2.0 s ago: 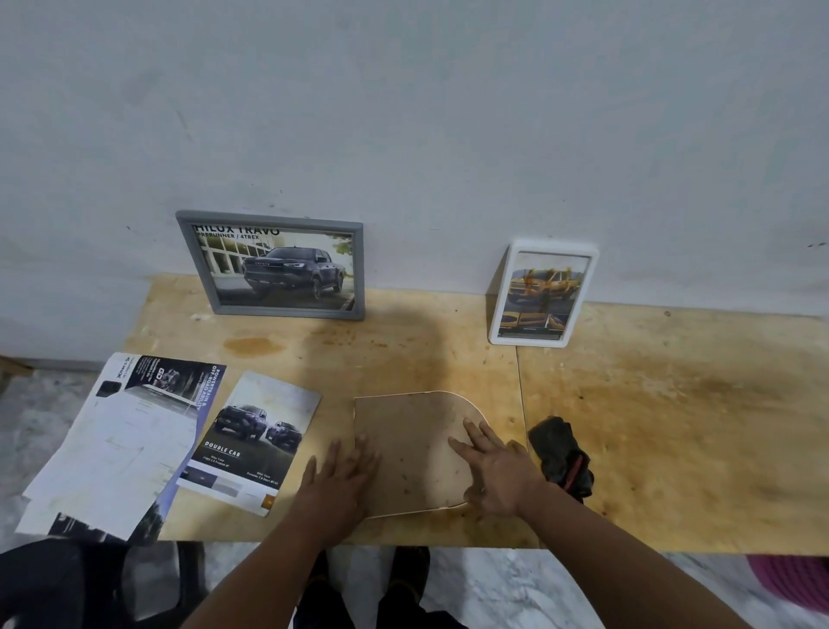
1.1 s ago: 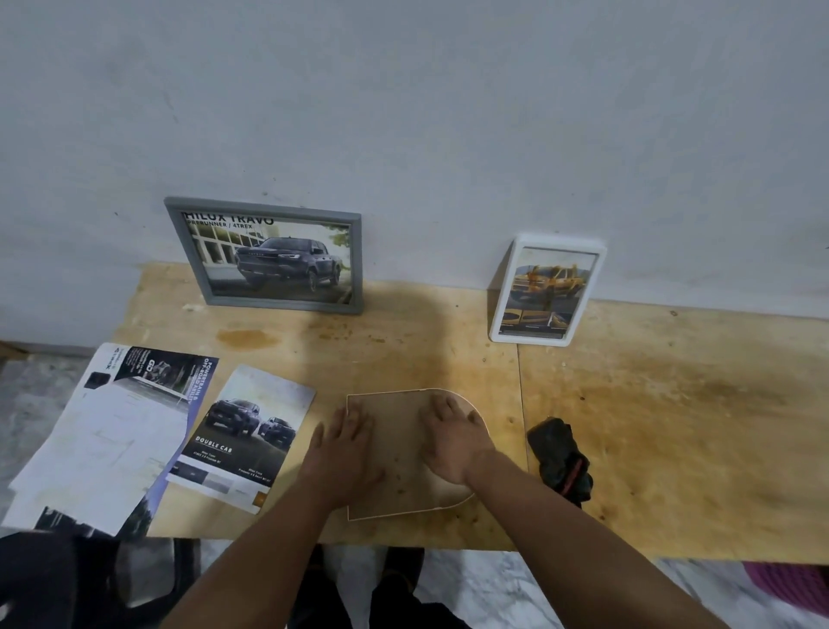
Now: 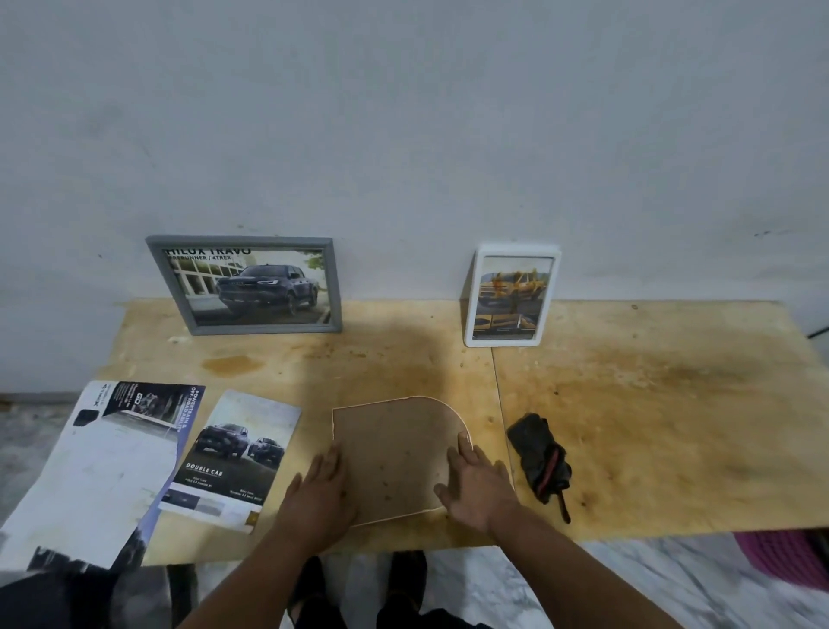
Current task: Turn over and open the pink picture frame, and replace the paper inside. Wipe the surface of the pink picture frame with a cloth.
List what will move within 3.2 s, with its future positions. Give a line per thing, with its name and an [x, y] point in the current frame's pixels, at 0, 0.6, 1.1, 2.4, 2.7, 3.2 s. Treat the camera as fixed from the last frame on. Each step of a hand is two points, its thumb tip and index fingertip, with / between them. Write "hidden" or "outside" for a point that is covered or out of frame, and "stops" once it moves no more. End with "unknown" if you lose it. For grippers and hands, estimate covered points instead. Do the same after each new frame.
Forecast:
pink arched picture frame: [399, 460] [397, 459] [409, 437] [402, 440] stops
dark cloth with red trim: [539, 457] [539, 457] [539, 457] [522, 460] [498, 460] [461, 502]
left hand: [351, 503]/[345, 453] [376, 507]/[344, 462] [389, 489]/[383, 448] [357, 464]/[341, 451] [349, 495]/[334, 478] [331, 538]/[322, 514]
right hand: [438, 487]/[450, 446] [460, 453]/[472, 440] [490, 435]/[482, 444] [515, 479]/[520, 469] [487, 467]/[486, 459] [462, 529]/[457, 502]

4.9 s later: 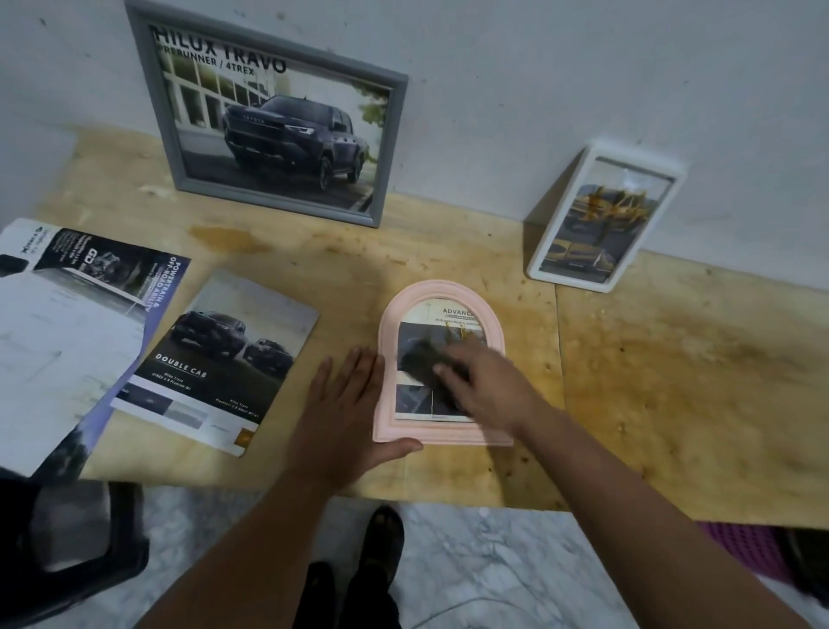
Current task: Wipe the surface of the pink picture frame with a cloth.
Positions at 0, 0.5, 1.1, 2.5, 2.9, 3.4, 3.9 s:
dark cloth with red trim: [431, 367] [419, 381] [417, 353] [419, 330] [448, 392] [464, 359] [423, 318]
right hand: [437, 366]/[426, 352] [434, 400]/[424, 373] [430, 363]/[425, 345] [441, 353]/[425, 330] [458, 393]/[440, 372] [474, 365]/[444, 350] [432, 341]/[433, 314]

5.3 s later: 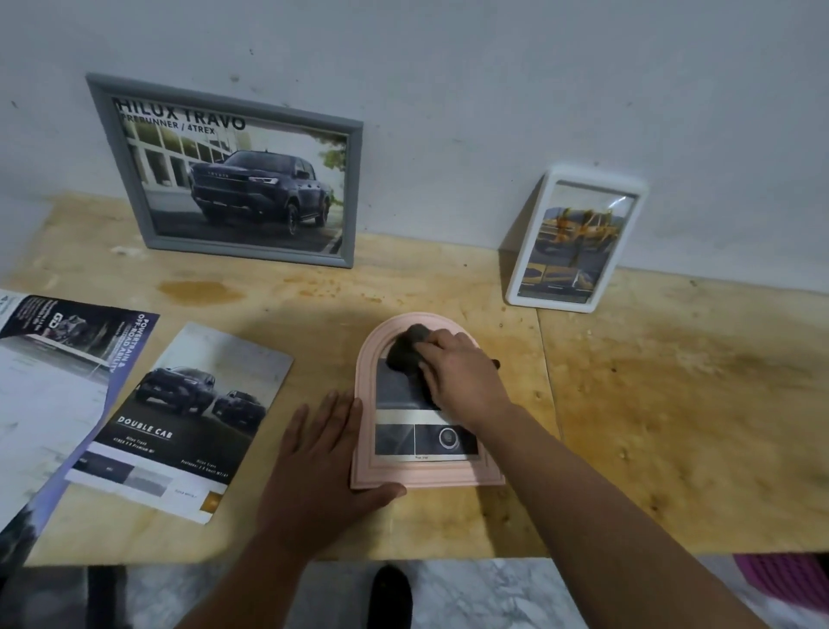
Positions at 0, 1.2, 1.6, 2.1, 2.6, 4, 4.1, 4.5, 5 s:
dark cloth with red trim: [411, 354] [430, 391] [444, 385] [428, 354] [436, 455] [391, 432] [388, 449] [435, 436] [383, 461]
right hand: [426, 360]/[417, 343] [447, 383]/[435, 376] [472, 397]/[462, 374] [446, 356]/[435, 333] [453, 472]/[454, 463] [400, 438]/[387, 425] [400, 453]/[386, 443] [445, 430]/[428, 430] [379, 456]/[381, 458]

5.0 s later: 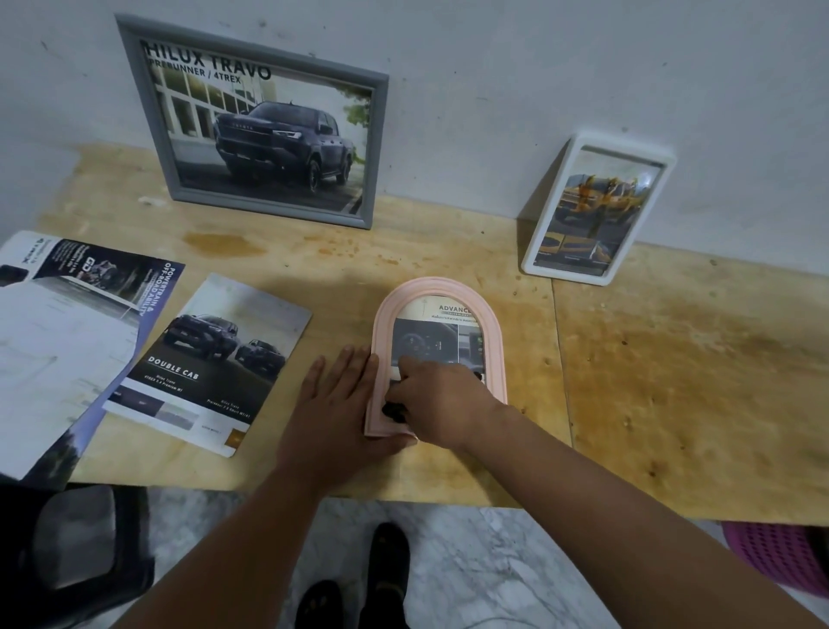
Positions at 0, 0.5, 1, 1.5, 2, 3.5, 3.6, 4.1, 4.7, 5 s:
pink arched picture frame: [437, 361] [436, 362] [436, 362] [435, 363] [440, 362] [437, 363] [439, 364] [440, 361] [431, 354] [461, 254]
dark cloth with red trim: [395, 411] [418, 364] [404, 397] [418, 408] [441, 318] [474, 394] [529, 403] [568, 401] stops
left hand: [409, 435]/[370, 361] [408, 432]/[369, 356] [409, 436]/[368, 360] [408, 434]/[368, 358] [411, 433]/[371, 355] [409, 433]/[368, 362] [409, 431]/[366, 359] [417, 409]/[376, 357] [395, 315]/[380, 360] [418, 219]/[414, 252]
right hand: [392, 406]/[393, 409] [419, 361]/[426, 360] [410, 397]/[414, 389] [427, 425]/[404, 412] [468, 353]/[451, 316] [499, 401]/[483, 381] [558, 399]/[545, 393] [625, 388]/[629, 353] [480, 350]/[486, 347] [502, 271]/[510, 253]

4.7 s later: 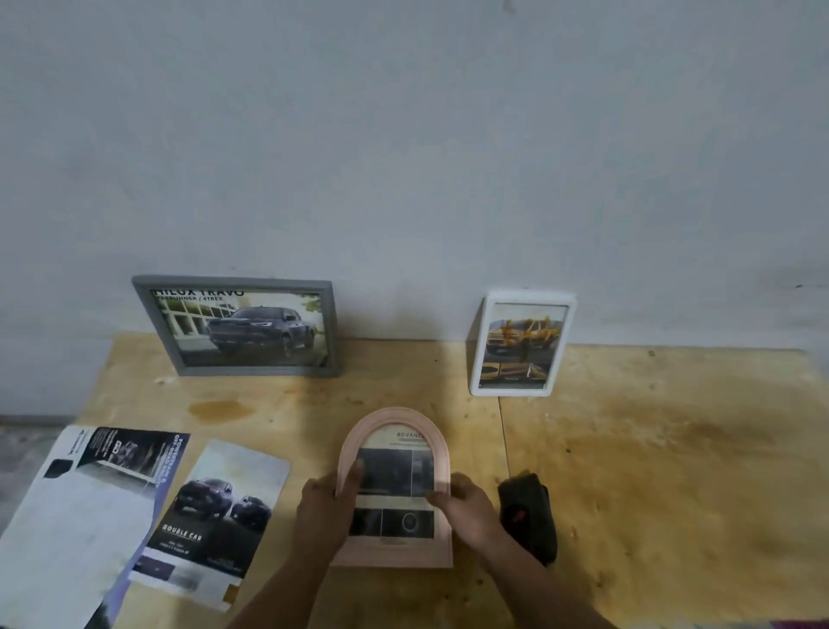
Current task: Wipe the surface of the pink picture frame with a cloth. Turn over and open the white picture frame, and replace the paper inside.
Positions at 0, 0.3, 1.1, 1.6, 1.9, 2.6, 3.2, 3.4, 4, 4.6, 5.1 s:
pink arched picture frame: [392, 490] [406, 405] [404, 341] stops
white picture frame: [522, 344] [522, 344] [522, 344] [523, 345] [523, 390] [429, 447] [400, 522] [402, 526] [397, 525] stops
paper insert with yellow car print: [522, 346] [522, 346] [522, 346] [524, 344] [526, 388] [439, 461] hidden hidden hidden hidden hidden
left hand: [356, 464]/[353, 496] [364, 389]/[369, 405] [413, 387]/[403, 375] [502, 365]/[491, 346] [482, 386]/[487, 381] [390, 468]/[393, 459] [395, 582]/[399, 559] [383, 616]/[378, 557] [367, 584]/[325, 513] [371, 577]/[323, 505] [371, 575]/[321, 502]
right hand: [428, 490]/[437, 481] [437, 421]/[444, 403] [487, 398]/[483, 384] [567, 341]/[567, 335] [573, 384]/[560, 382] [497, 415]/[486, 429] [465, 533]/[462, 496] [465, 539]/[459, 504] [450, 516]/[451, 473] [451, 506]/[451, 471] [432, 477]/[446, 478]

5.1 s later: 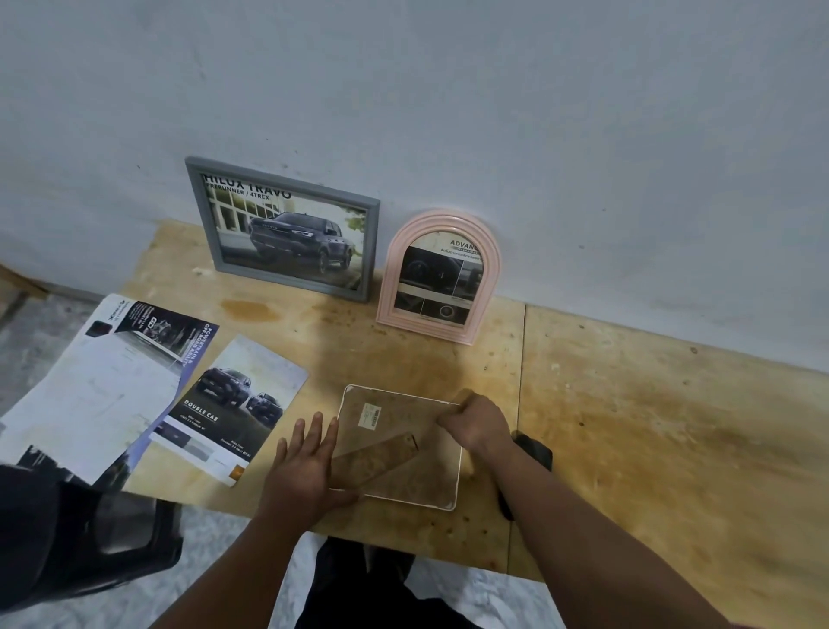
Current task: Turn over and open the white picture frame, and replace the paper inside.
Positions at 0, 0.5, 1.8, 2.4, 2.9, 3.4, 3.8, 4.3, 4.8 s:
brown backing board with stand: [398, 446] [400, 445] [442, 422] [589, 397] [585, 407] stops
paper insert with yellow car print: hidden hidden [453, 492] [453, 492] [453, 492] [427, 467] [411, 474] [78, 609] outside
left hand: [366, 489]/[330, 414] [367, 488]/[331, 413] [368, 484]/[335, 413] [365, 478]/[332, 413] [360, 489]/[331, 412] [355, 489]/[332, 412] [361, 491]/[334, 412] [301, 410]/[306, 421] [62, 400]/[74, 398]
right hand: [441, 416]/[454, 420] [457, 415]/[468, 419] [508, 421]/[507, 398] [667, 420]/[670, 399] [512, 424]/[508, 401] [429, 457]/[462, 409] [439, 451]/[454, 418] [420, 396]/[425, 358] [171, 367]/[174, 327]

